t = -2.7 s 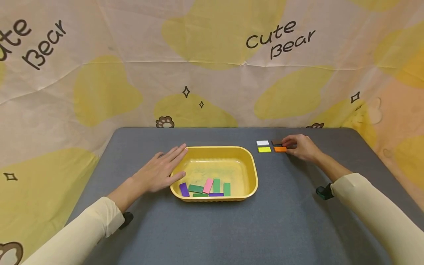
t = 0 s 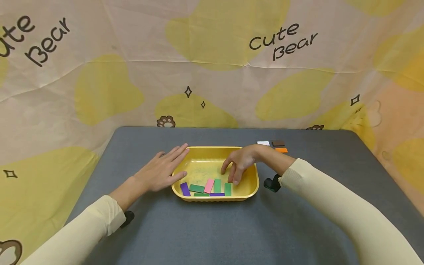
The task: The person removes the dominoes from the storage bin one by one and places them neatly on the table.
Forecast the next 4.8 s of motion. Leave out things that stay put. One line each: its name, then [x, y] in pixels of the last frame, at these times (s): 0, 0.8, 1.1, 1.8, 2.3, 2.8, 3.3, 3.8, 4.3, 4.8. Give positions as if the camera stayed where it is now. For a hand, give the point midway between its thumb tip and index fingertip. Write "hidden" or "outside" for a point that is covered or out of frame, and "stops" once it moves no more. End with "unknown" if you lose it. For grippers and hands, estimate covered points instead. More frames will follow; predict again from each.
green domino: [228, 189] [228, 189] [229, 191] [228, 191] [227, 189] [239, 165] [254, 149] [264, 150] [267, 156] [268, 158]
right hand: [225, 180] [224, 184] [225, 186] [224, 187] [224, 183] [237, 161] [253, 147] [265, 148] [269, 154] [269, 156]

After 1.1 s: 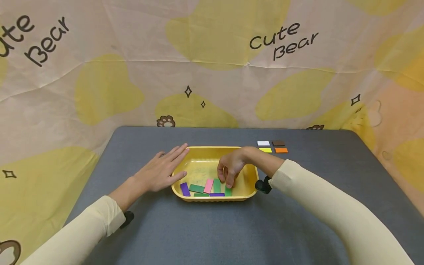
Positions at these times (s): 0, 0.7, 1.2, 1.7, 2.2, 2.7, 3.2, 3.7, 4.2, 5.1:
green domino: [229, 191] [228, 191] [227, 189] [239, 165] [254, 149] [264, 150] [267, 156] stops
right hand: [225, 186] [224, 187] [224, 183] [237, 161] [253, 147] [265, 148] [269, 154] stops

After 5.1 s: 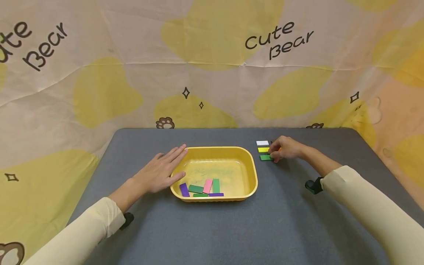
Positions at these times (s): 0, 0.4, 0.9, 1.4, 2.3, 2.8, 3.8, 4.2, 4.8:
green domino: [216, 185] [216, 185] [216, 185] [216, 185] [216, 185] [218, 188] [218, 187] [219, 181] [232, 159]
right hand: [267, 156] [258, 147] [230, 150] [209, 175] [209, 180] [210, 184] [211, 186] [216, 177] [232, 157]

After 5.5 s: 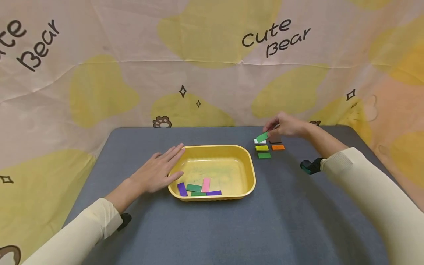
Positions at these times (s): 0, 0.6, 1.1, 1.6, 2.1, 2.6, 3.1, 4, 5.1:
green domino: [262, 137] [276, 147] [280, 153] stops
right hand: [263, 136] [277, 145] [281, 152] [281, 154] [283, 154] [282, 151] [282, 152] [250, 145] [215, 182]

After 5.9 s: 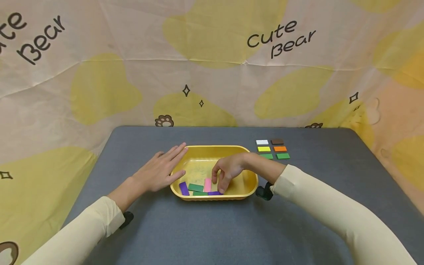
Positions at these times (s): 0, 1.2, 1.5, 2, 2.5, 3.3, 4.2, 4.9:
purple domino: [215, 194] [213, 194] [214, 194] [220, 184] [234, 173] [254, 156] [269, 166] [270, 166]
right hand: [215, 189] [216, 194] [216, 194] [222, 184] [237, 172] [256, 157] [271, 166] [271, 167]

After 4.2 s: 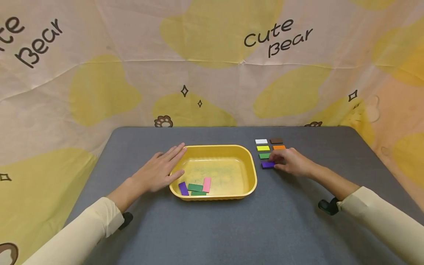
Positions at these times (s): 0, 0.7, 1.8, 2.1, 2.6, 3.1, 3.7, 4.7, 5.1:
right hand: [270, 165] [270, 166] [226, 151] [217, 160] [212, 175] [206, 175] [200, 179] [197, 187] [201, 189]

